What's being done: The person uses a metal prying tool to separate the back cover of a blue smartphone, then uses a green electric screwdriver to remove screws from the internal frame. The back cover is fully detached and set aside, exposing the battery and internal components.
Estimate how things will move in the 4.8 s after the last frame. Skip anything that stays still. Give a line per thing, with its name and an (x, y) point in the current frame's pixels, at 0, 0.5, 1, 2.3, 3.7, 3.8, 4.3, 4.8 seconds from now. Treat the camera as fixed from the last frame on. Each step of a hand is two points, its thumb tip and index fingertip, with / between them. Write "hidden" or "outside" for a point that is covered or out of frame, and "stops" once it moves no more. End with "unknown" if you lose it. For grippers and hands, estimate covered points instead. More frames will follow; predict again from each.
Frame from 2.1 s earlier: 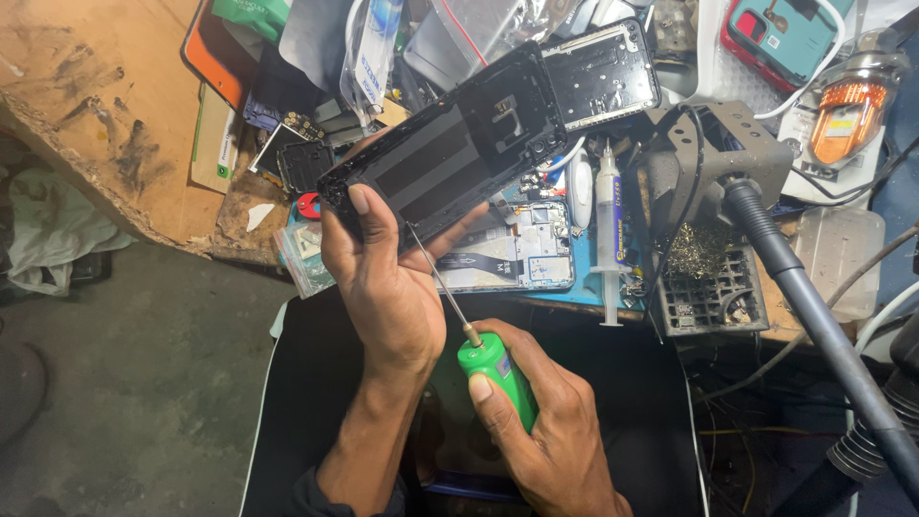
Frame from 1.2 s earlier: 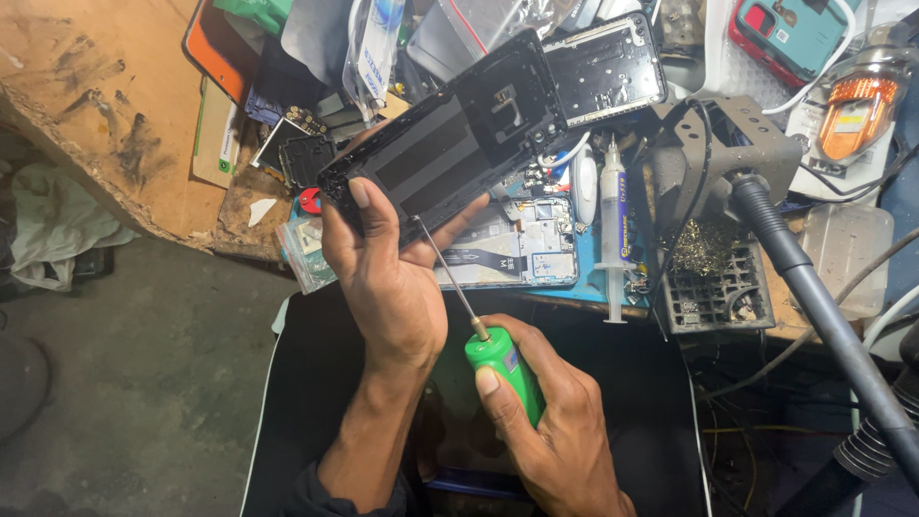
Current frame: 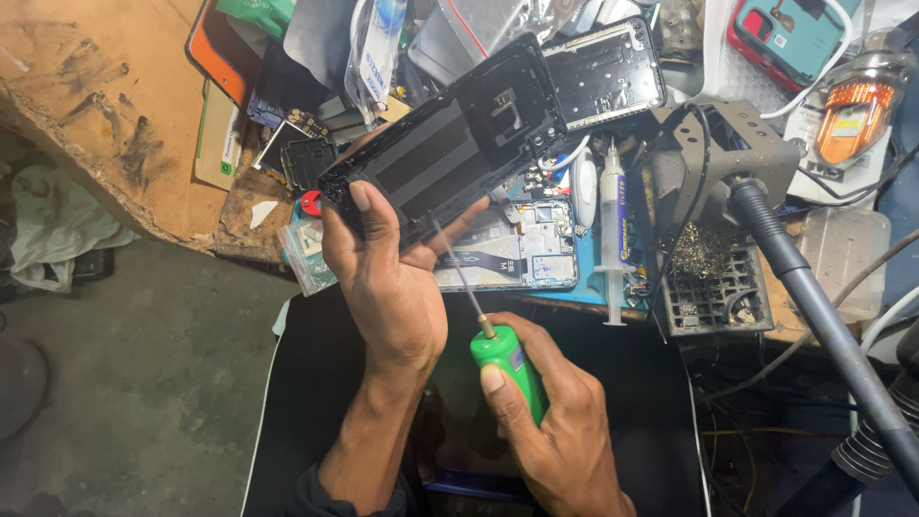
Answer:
black phone frame panel: (444, 142) (442, 142) (430, 138) (481, 179) (451, 159) (452, 156) (445, 148) (449, 158)
green electric screwdriver: (507, 368) (496, 377) (503, 365) (526, 268) (565, 339) (564, 347) (549, 368) (505, 380)
left hand: (355, 184)/(374, 138) (353, 183)/(366, 132) (350, 188)/(363, 144) (426, 222)/(451, 173) (361, 197)/(383, 144) (358, 197)/(382, 145) (348, 195)/(375, 150) (359, 194)/(383, 146)
right hand: (483, 363)/(487, 318) (474, 379)/(477, 331) (465, 402)/(488, 329) (465, 251)/(510, 222) (502, 341)/(534, 297) (501, 347)/(532, 302) (495, 379)/(507, 338) (483, 375)/(476, 315)

